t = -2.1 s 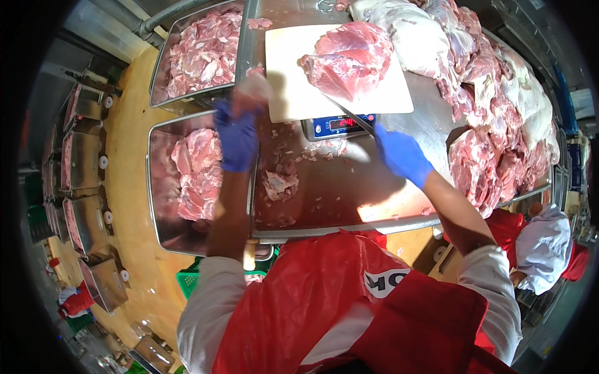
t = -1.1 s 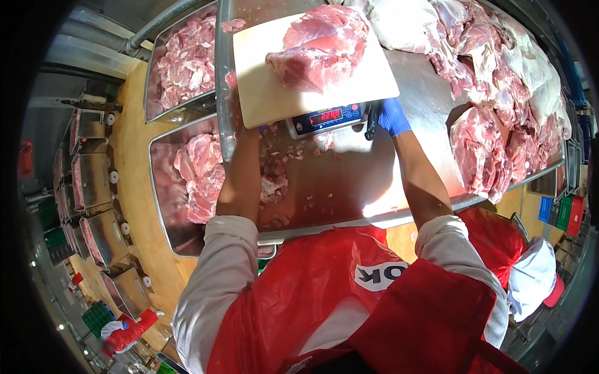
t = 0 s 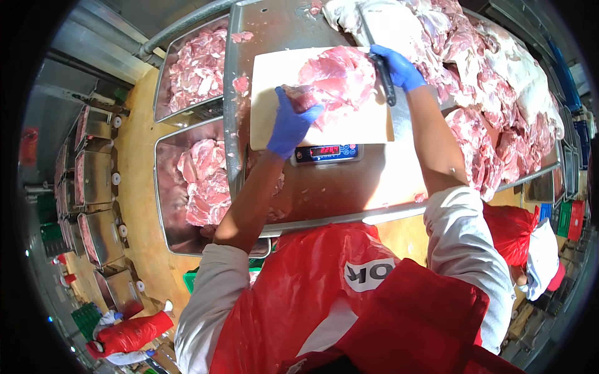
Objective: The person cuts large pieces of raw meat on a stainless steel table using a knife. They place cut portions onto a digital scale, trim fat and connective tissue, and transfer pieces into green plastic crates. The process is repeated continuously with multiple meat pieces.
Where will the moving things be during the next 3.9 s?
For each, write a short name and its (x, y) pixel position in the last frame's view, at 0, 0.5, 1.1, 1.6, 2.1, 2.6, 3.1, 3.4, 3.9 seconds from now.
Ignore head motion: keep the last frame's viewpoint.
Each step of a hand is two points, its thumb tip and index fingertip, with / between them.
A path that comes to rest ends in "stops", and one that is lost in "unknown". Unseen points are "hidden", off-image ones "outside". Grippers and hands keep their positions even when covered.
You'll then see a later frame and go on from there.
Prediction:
black-handled knife: (376, 56) (364, 66) (387, 107) (346, 57) (368, 79) (339, 58) (363, 90) (373, 137) (314, 111)
rounded lean cut of meat: (334, 82) (335, 93) (344, 103) (332, 93) (330, 97) (314, 82) (313, 95) (313, 95) (318, 96)
left hand: (314, 106)/(284, 87) (318, 96)/(310, 87) (331, 116)/(326, 60) (312, 95)/(284, 66) (329, 132)/(314, 106) (287, 83)/(275, 60) (334, 88)/(325, 56) (331, 86)/(331, 57) (331, 89)/(344, 64)
right hand: (372, 46)/(367, 54) (358, 61)/(353, 70) (383, 104)/(374, 108) (339, 55)/(333, 63) (362, 79)/(356, 87) (336, 57)/(331, 64) (362, 84)/(356, 95) (383, 153)/(387, 145) (328, 122)/(328, 117)

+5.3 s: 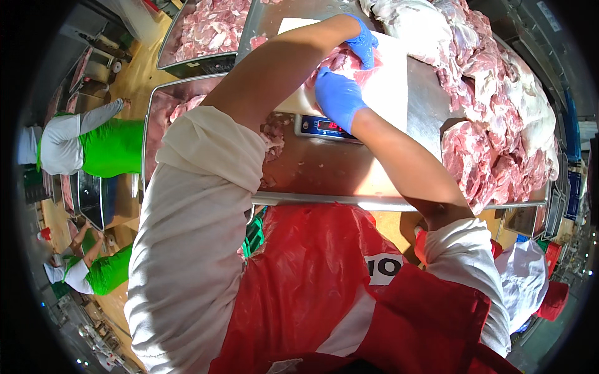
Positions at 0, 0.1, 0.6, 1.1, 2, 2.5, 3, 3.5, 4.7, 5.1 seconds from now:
black-handled knife: (318, 71) (318, 77) (394, 138) (331, 83) (425, 127) (403, 92) (382, 76) (402, 55) (370, 125) (384, 122)
rounded lean cut of meat: (344, 65) (345, 67) (336, 63) (338, 55) (339, 57) (338, 56) (351, 61) (348, 69) (360, 74) (348, 61)
left hand: (360, 67)/(372, 47) (359, 69)/(372, 48) (312, 68)/(303, 57) (299, 88)/(294, 87) outside (320, 23)/(323, 19) (350, 72)/(354, 33) (320, 76)/(375, 54) (349, 76)/(377, 48) (331, 112)/(331, 100)
right hand: (320, 93)/(327, 83) (322, 94)/(327, 87) (405, 159)/(405, 149) (338, 99)/(341, 93) (418, 137)/(419, 141) (400, 83)/(394, 83) (381, 74)/(375, 75) (399, 52)/(392, 50) (383, 146)/(385, 142) (396, 141)/(398, 135)

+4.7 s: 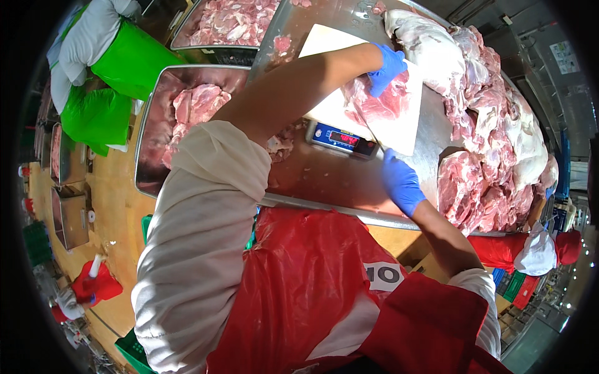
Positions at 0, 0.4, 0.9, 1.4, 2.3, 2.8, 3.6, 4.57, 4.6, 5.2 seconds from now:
black-handled knife: (379, 142) (394, 141) (366, 119) (416, 149) (380, 112) (340, 155) (474, 230) (476, 199) (476, 200) (463, 204)
rounded lean cut of meat: (379, 92) (372, 78) (372, 78) (372, 78) (367, 84) (286, 124) hidden hidden hidden hidden
small fatty meat scrap: hidden hidden (344, 116) (301, 126) hidden hidden hidden hidden hidden hidden
large marbled slab of meat: (461, 188) (461, 188) (461, 188) (461, 188) (461, 188) (461, 188) (461, 188) (444, 185) (444, 185) (453, 166)
left hand: (370, 92)/(399, 70) (347, 124)/(350, 112) (338, 119)/(338, 114) (295, 115)/(296, 110) (370, 73)/(380, 63) (280, 137)/(268, 105) (415, 206)/(434, 188) (426, 188)/(427, 160) (426, 189)/(427, 161) (437, 165)/(448, 142)
right hand: (388, 163)/(390, 160) (402, 160)/(405, 155) (378, 133)/(378, 128) (418, 163)/(423, 163) (374, 115)/(371, 114) (340, 135)/(335, 129) (474, 228)/(469, 223) (476, 197)/(472, 194) (476, 197)/(472, 193) (461, 206)/(456, 202)

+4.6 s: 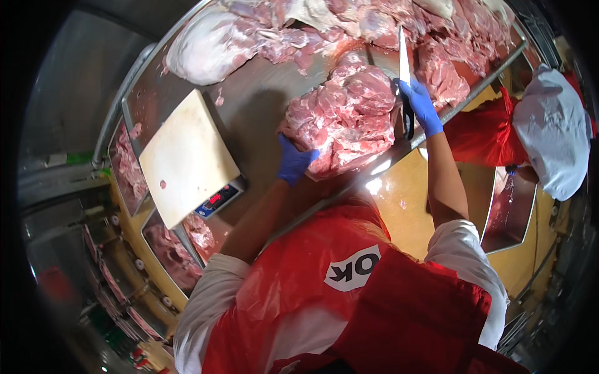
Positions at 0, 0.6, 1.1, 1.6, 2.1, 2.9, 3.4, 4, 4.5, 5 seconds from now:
black-handled knife: (405, 83) (380, 115) (365, 104) (355, 104) (361, 108) (327, 89) (360, 137) (306, 85) (368, 119) (352, 129)
large marbled slab of meat: (343, 117) (319, 100) (327, 100) (337, 78) (344, 75) (349, 83) (341, 89) (341, 90) (329, 97) (333, 94)
left hand: (319, 150)/(297, 123) (306, 118)/(287, 89) (290, 111)/(284, 91) (317, 105)/(318, 88) (307, 67)/(305, 52) (311, 75)/(307, 67) (282, 88)/(268, 79) (295, 98)/(290, 95) (309, 134)/(307, 122) (278, 115)/(277, 110)
right hand: (399, 82)/(394, 81) (376, 121)/(371, 120) (363, 111)/(365, 116) (357, 117)/(361, 113) (360, 121)/(364, 117) (327, 100)/(332, 96) (366, 155)/(368, 140) (307, 99)/(314, 92) (378, 130)/(379, 124) (362, 138)/(363, 133)

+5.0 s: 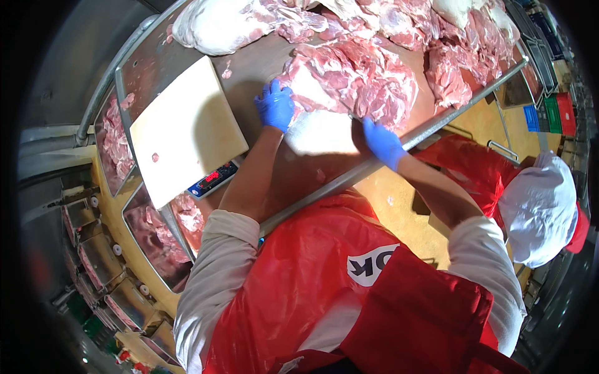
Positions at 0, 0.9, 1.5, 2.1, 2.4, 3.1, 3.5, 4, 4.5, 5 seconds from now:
black-handled knife: (361, 122) (370, 158) (309, 90) (307, 104) (335, 143) (327, 128) (336, 135) (330, 116) (345, 135) (363, 132)
large marbled slab of meat: (351, 84) (349, 90) (365, 99) (376, 101) (378, 99) (379, 96) (382, 96) (382, 93) (376, 94) (352, 92)
fat-covered chunk of meat: hidden hidden (296, 138) (307, 151) (310, 153) (312, 155) (307, 155) (304, 153) (306, 154) (259, 144)
left hand: (287, 98)/(287, 93) (297, 117)/(292, 107) (302, 110)/(296, 104) (305, 121)/(297, 112) (301, 125)/(301, 124) (306, 127)/(307, 127) (297, 122)/(298, 126) (296, 136)/(298, 137) (298, 130)/(301, 125) (246, 145)/(251, 124)
right hand: (370, 131)/(372, 126) (385, 173)/(386, 164) (308, 109)/(314, 103) (314, 124)/(319, 114) (342, 156)/(344, 146) (338, 145)/(341, 138) (341, 154)/(345, 146) (330, 135)/(335, 129) (344, 138)/(345, 132) (379, 139)/(372, 133)

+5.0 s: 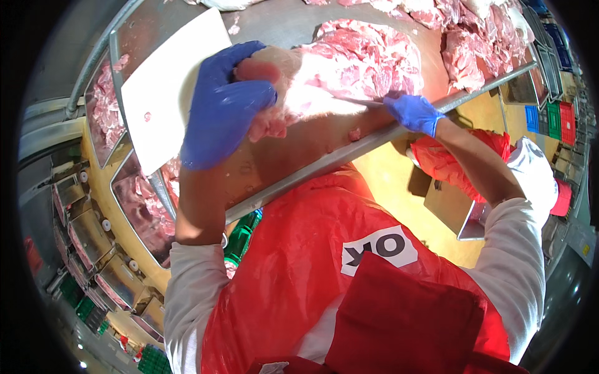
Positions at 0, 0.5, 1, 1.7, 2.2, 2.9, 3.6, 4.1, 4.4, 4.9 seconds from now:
black-handled knife: (376, 101) (344, 86) (320, 72) (268, 45) (290, 114) (252, 137) (300, 93) (324, 102) (290, 105) (264, 147)
fat-covered chunk of meat: (283, 90) (139, 195) (196, 373) hidden hidden hidden hidden hidden hidden hidden
honing steel with cream handle: (183, 236) (183, 236) (183, 236) (184, 228) (203, 241) (236, 210) (184, 174) (191, 220) (184, 218) (223, 203)
left hand: (267, 89)/(274, 68) (94, 198)/(77, 166) outside (200, 233)/(178, 235) (230, 245)/(229, 246) (288, 254)/(287, 253) (206, 179)/(209, 179) (226, 228)/(230, 233) (207, 216)/(210, 216) (264, 235)/(263, 231)
right hand: (393, 110)/(384, 103) (349, 94)/(349, 97) (313, 52)/(311, 53) (270, 56)/(263, 24) (297, 129)/(283, 109) (270, 140)/(255, 118) (308, 111)/(297, 81) (330, 120)/(326, 109) (301, 122)/(293, 107) (274, 159)/(274, 156)

